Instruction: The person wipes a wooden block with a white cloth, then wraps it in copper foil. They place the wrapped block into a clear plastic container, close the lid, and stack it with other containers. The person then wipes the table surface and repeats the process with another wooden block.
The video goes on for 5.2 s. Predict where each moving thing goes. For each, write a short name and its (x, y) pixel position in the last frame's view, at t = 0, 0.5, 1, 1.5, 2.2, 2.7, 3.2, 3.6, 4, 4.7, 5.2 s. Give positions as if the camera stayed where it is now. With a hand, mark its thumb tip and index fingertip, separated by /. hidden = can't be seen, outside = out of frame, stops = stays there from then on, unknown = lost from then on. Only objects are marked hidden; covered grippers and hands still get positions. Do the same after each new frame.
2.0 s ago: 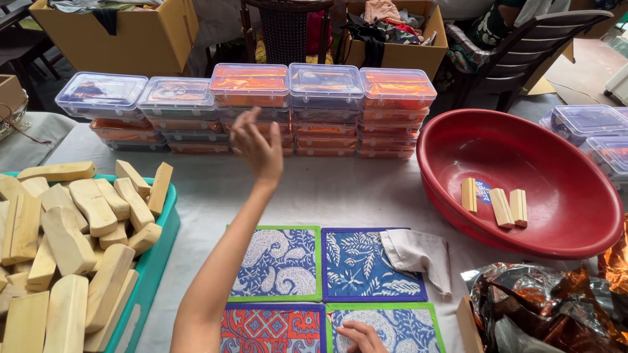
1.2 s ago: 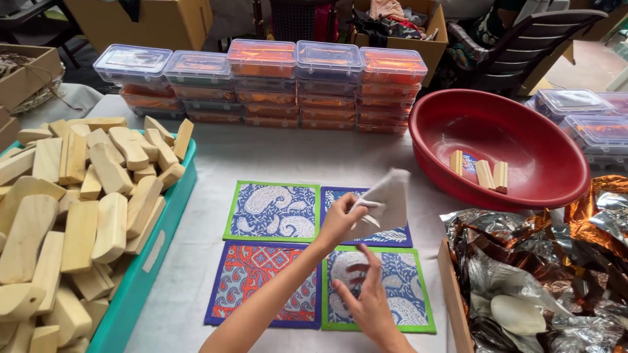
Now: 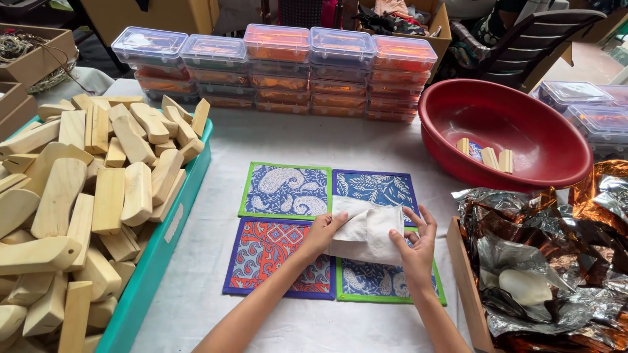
white cloth: (367, 231) (369, 236) (359, 235) (358, 242) (356, 240) (357, 239) (358, 242) (356, 246) (323, 196) (341, 193) (358, 202)
small grooved wooden block: (490, 159) (490, 159) (490, 159) (490, 159) (490, 159) (478, 156) (474, 159) (452, 108) (363, 175) (334, 242) (351, 232)
small grooved wooden block: (505, 161) (505, 161) (505, 161) (505, 161) (505, 161) (494, 167) (491, 170) (470, 110) (377, 167) (350, 179) (338, 185)
left hand: (346, 215)/(351, 219) (347, 220)/(352, 219) (364, 233)/(353, 209) (361, 234)/(352, 216) (355, 236)/(349, 220) (352, 237)/(348, 222) (355, 235)/(350, 220) (357, 234)/(351, 217) (318, 191)/(316, 189) (328, 189)/(333, 178) (365, 225)/(338, 175)
right hand: (391, 232)/(419, 205) (391, 234)/(411, 209) (427, 228)/(419, 202) (502, 154)/(544, 110) (479, 168)/(507, 148) (473, 170)/(487, 150) (477, 179)/(483, 157) (465, 124)/(466, 100) (377, 190)/(367, 155) (342, 207)/(347, 179) (379, 202)/(351, 195)

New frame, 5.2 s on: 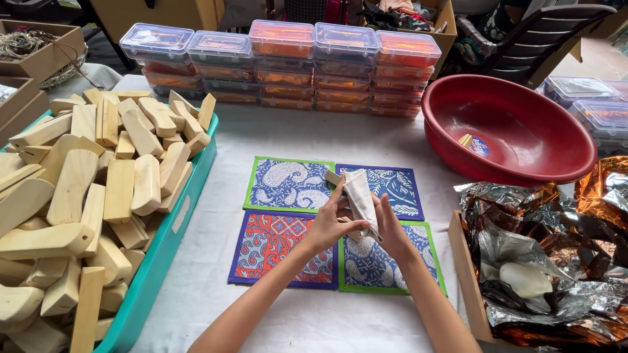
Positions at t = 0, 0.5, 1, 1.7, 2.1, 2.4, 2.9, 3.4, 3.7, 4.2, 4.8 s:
white cloth: (361, 199) (364, 204) (347, 216) (342, 214) (341, 214) (341, 211) (340, 204) (343, 203) (345, 203) (341, 202) (376, 189)
small grooved wooden block: (353, 227) (352, 228) hidden hidden hidden hidden hidden hidden hidden (337, 228) (338, 213)
left hand: (368, 222)/(342, 172) (358, 215)/(341, 169) (329, 205)/(323, 176) (316, 210)/(318, 196) (319, 221)/(308, 194) (322, 222)/(311, 193) (320, 222)/(307, 194) (322, 224)/(304, 197) (325, 223)/(308, 196) (330, 228)/(318, 196) (328, 219)/(318, 196)
right hand: (381, 200)/(354, 192) (396, 197)/(358, 190) (383, 206)/(381, 186) (335, 228)/(335, 206) (336, 229)/(334, 207) (336, 228)/(334, 206) (337, 221)/(334, 200) (338, 222)/(336, 199) (343, 219)/(338, 201) (354, 207)/(350, 203) (397, 188)/(384, 181)

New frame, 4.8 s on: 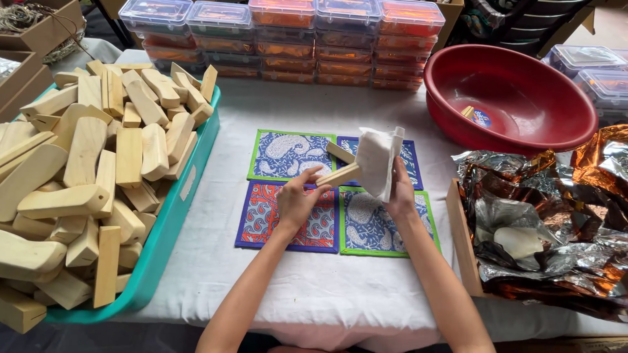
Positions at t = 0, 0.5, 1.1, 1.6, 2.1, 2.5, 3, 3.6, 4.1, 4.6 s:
white cloth: (378, 162) (372, 172) (359, 180) (359, 182) (382, 171) (380, 176) (354, 182) (386, 171) (350, 177) (385, 171)
small grooved wooden block: (339, 176) (361, 185) (350, 199) (347, 184) (370, 194) (373, 188) (344, 184) (381, 191) (339, 175) (377, 196)
left hand: (331, 189)/(322, 167) (360, 194)/(354, 179) (363, 208)/(344, 171) (354, 192)/(340, 165) (365, 200)/(362, 191) (375, 213)/(354, 168) (358, 201)/(334, 158) (375, 213)/(369, 194) (357, 199)/(328, 158) (369, 209)/(363, 179)
right hand: (398, 160)/(386, 153) (379, 168)/(373, 159) (364, 176)/(355, 173) (360, 175)/(352, 179) (387, 166)/(382, 166) (389, 169)/(380, 166) (354, 182)/(348, 178) (395, 167)/(384, 164) (355, 178)/(347, 175) (393, 169)/(382, 168)

